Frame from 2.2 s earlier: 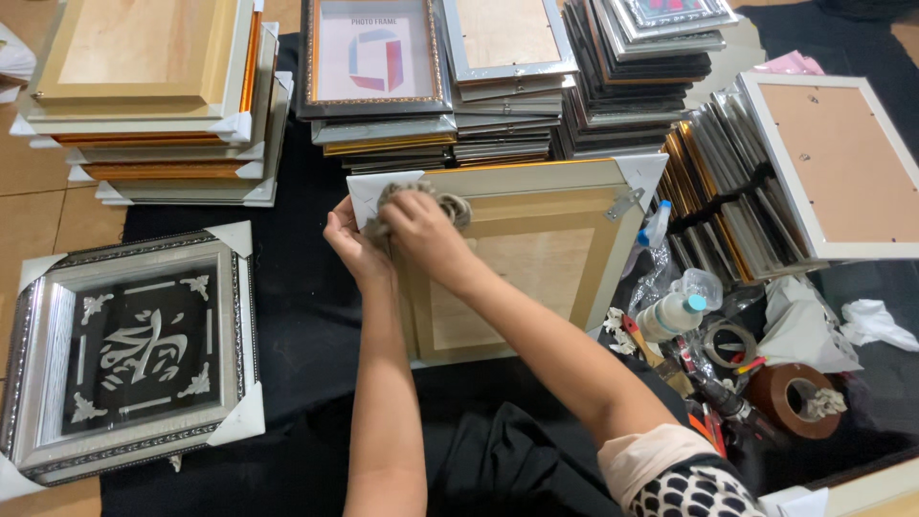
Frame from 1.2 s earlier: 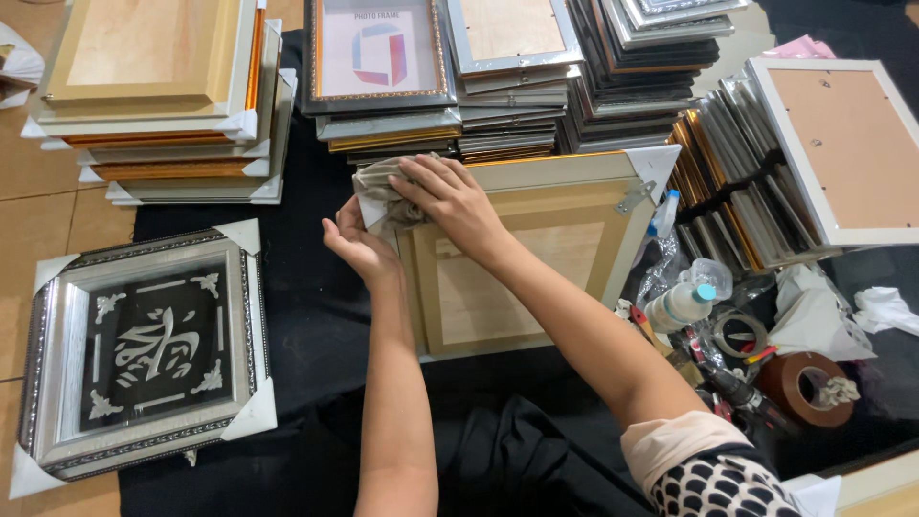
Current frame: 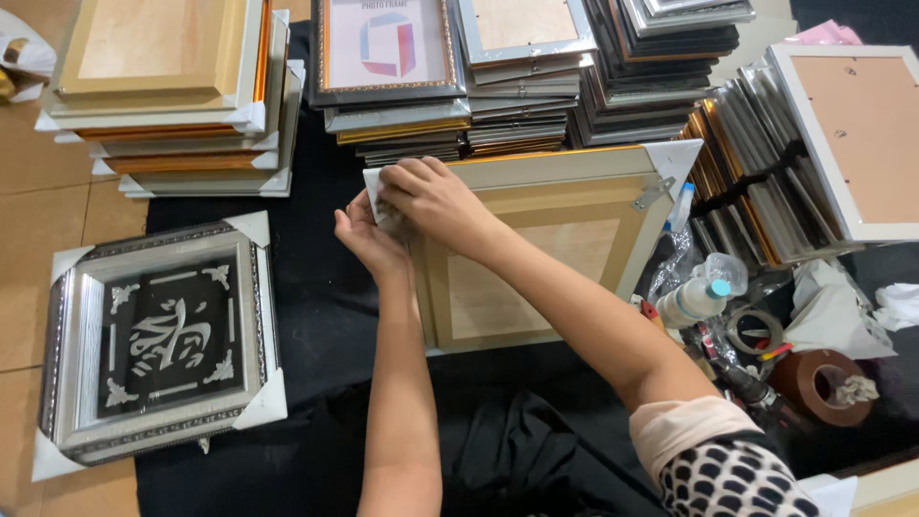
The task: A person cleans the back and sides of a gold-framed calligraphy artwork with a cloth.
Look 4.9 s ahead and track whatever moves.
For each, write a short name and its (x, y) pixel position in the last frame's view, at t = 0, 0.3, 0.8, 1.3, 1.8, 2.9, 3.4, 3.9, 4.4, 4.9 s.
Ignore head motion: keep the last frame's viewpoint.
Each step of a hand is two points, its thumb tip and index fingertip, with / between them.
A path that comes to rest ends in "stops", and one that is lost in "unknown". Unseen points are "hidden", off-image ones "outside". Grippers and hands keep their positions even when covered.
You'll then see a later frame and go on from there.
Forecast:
grey cleaning cloth: (391, 210) (391, 208) (397, 183) (626, 141) (440, 198) (490, 206) (452, 213) (598, 177) (480, 196) (379, 187)
right hand: (389, 200)/(382, 195) (384, 194)/(381, 195) (414, 177)/(386, 157) (619, 145)/(631, 134) (418, 241)/(404, 220) (459, 206)/(451, 193) (399, 223)/(400, 220) (602, 186)/(606, 177) (508, 176)/(502, 159) (394, 211)/(386, 179)

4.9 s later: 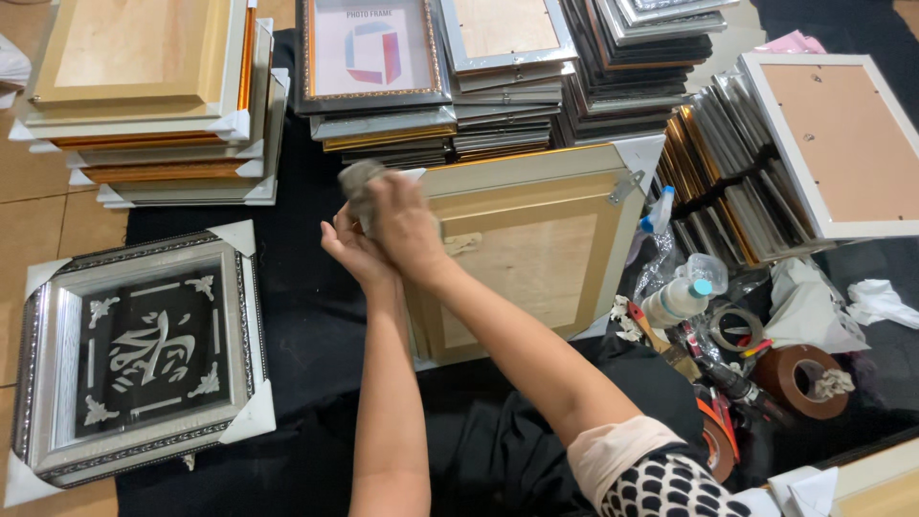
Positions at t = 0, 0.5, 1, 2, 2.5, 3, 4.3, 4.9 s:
gold-edged picture frame with wooden back: (505, 254) (516, 258) (509, 263) (518, 213) (481, 215) (489, 234) (487, 242) (490, 242)
grey cleaning cloth: (365, 191) (448, 192) (437, 211) (572, 122) (628, 158) (616, 198) (592, 147) (549, 150)
left hand: (323, 220)/(363, 195) (323, 228)/(367, 192) (391, 354)/(392, 344) (313, 271)/(315, 263) (279, 166)/(287, 164) (312, 162)/(320, 161) (327, 161)/(351, 163) (324, 164)/(348, 163)
right hand: (381, 215)/(372, 183) (437, 203)/(444, 153) (442, 217)/(432, 175) (564, 112)/(597, 82) (628, 135)/(646, 137) (615, 175)/(629, 177) (578, 165)/(579, 120) (536, 156)/(540, 125)

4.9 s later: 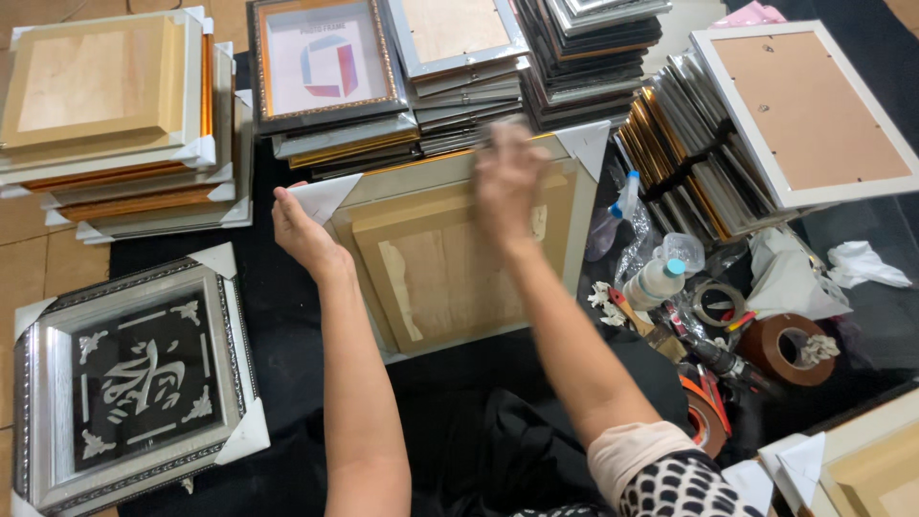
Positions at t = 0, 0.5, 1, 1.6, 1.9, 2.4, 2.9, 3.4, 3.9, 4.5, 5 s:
grey cleaning cloth: (503, 151) (391, 164) (390, 199) (517, 162) (400, 204) (547, 171) (443, 188) (558, 159) (434, 190) (390, 202) (536, 185)
left hand: (277, 186)/(304, 182) (269, 190)/(303, 179) (247, 216)/(295, 173) (252, 206)/(298, 178) (258, 202)/(305, 179) (257, 200)/(302, 179) (254, 204)/(300, 179) (253, 204)/(300, 179) (245, 208)/(296, 180) (250, 210)/(296, 178) (272, 201)/(302, 181)
right hand: (491, 158)/(491, 126) (400, 195)/(395, 157) (368, 205)/(365, 203) (515, 183)/(505, 163) (350, 216)/(340, 208) (532, 170)/(527, 158) (440, 199)/(429, 175) (566, 178)/(555, 156) (404, 198)/(385, 185) (370, 233)/(362, 225) (496, 185)/(496, 186)

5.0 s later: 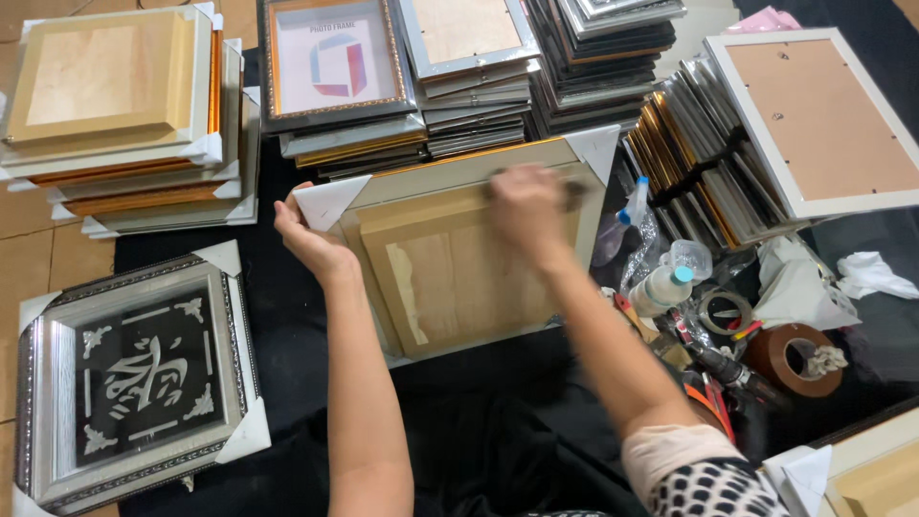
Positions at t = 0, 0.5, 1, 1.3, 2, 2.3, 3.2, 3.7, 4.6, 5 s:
grey cleaning cloth: (543, 190) (463, 195) (444, 213) (540, 186) (437, 223) (491, 222) (581, 223) (495, 210) (512, 181) (354, 216)
left hand: (279, 202)/(309, 182) (275, 203)/(307, 184) (281, 202)/(310, 184) (281, 202)/(313, 184) (285, 201)/(315, 183) (281, 201)/(312, 184) (282, 201)/(312, 185) (283, 205)/(310, 185) (273, 213)/(302, 190) (255, 218)/(297, 204)
right hand: (503, 189)/(502, 190) (461, 203)/(453, 186) (396, 223)/(383, 207) (555, 176)/(540, 166) (425, 223)/(427, 214) (492, 204)/(490, 194) (583, 217)/(581, 206) (471, 213)/(467, 197) (518, 172)/(518, 151) (321, 216)/(306, 203)

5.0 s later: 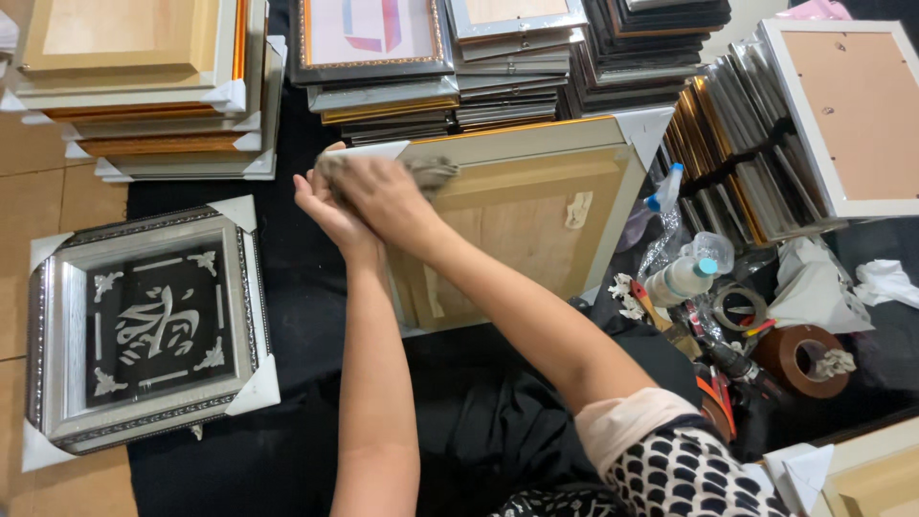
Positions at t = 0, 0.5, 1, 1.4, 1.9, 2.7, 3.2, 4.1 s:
gold-edged picture frame with wooden back: (495, 227) (499, 227) (498, 231) (500, 230) (502, 235) (499, 201) (475, 224) (494, 226)
grey cleaning cloth: (395, 174) (414, 167) (450, 177) (479, 177) (534, 144) (625, 153) (613, 252) (591, 273)
left hand: (298, 165)/(340, 155) (290, 180)/(341, 137) (288, 179)/(340, 142) (286, 183)/(337, 146) (313, 229)/(299, 207) (328, 210)/(333, 208) (409, 125)/(392, 141) (487, 132)/(461, 137)
right hand: (361, 171)/(347, 156) (346, 173)/(347, 170) (375, 200)/(374, 205) (483, 184)/(470, 178) (516, 156)/(528, 142) (606, 114)/(616, 109) (622, 205)/(617, 207) (610, 234)/(604, 232)

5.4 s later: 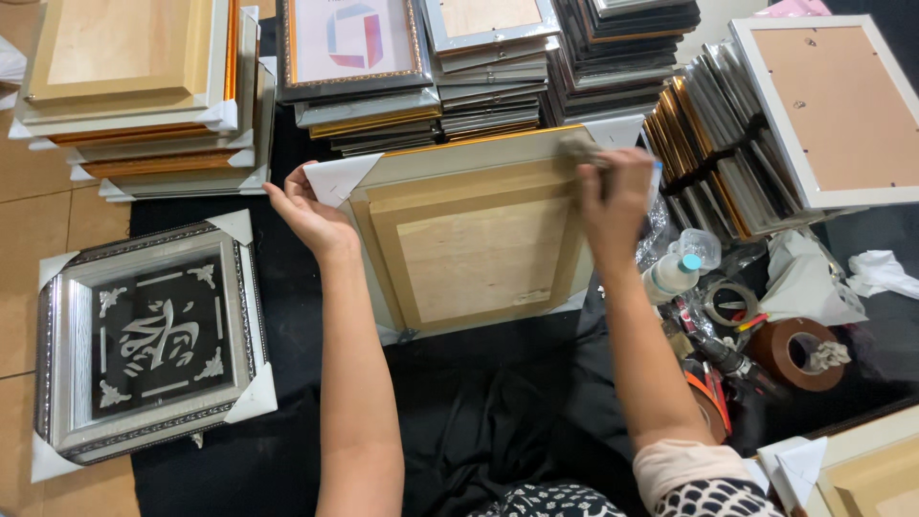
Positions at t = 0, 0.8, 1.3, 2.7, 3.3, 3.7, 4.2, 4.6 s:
grey cleaning cloth: (584, 155) (556, 178) (573, 201) (611, 177) (578, 151) (563, 173) (388, 172) (413, 184)
right hand: (582, 163)/(600, 159) (551, 177)/(549, 169) (579, 176)/(576, 163) (635, 159)/(627, 153) (593, 146)/(599, 124) (600, 144)/(601, 133) (384, 193)/(387, 166) (418, 183)/(413, 174)

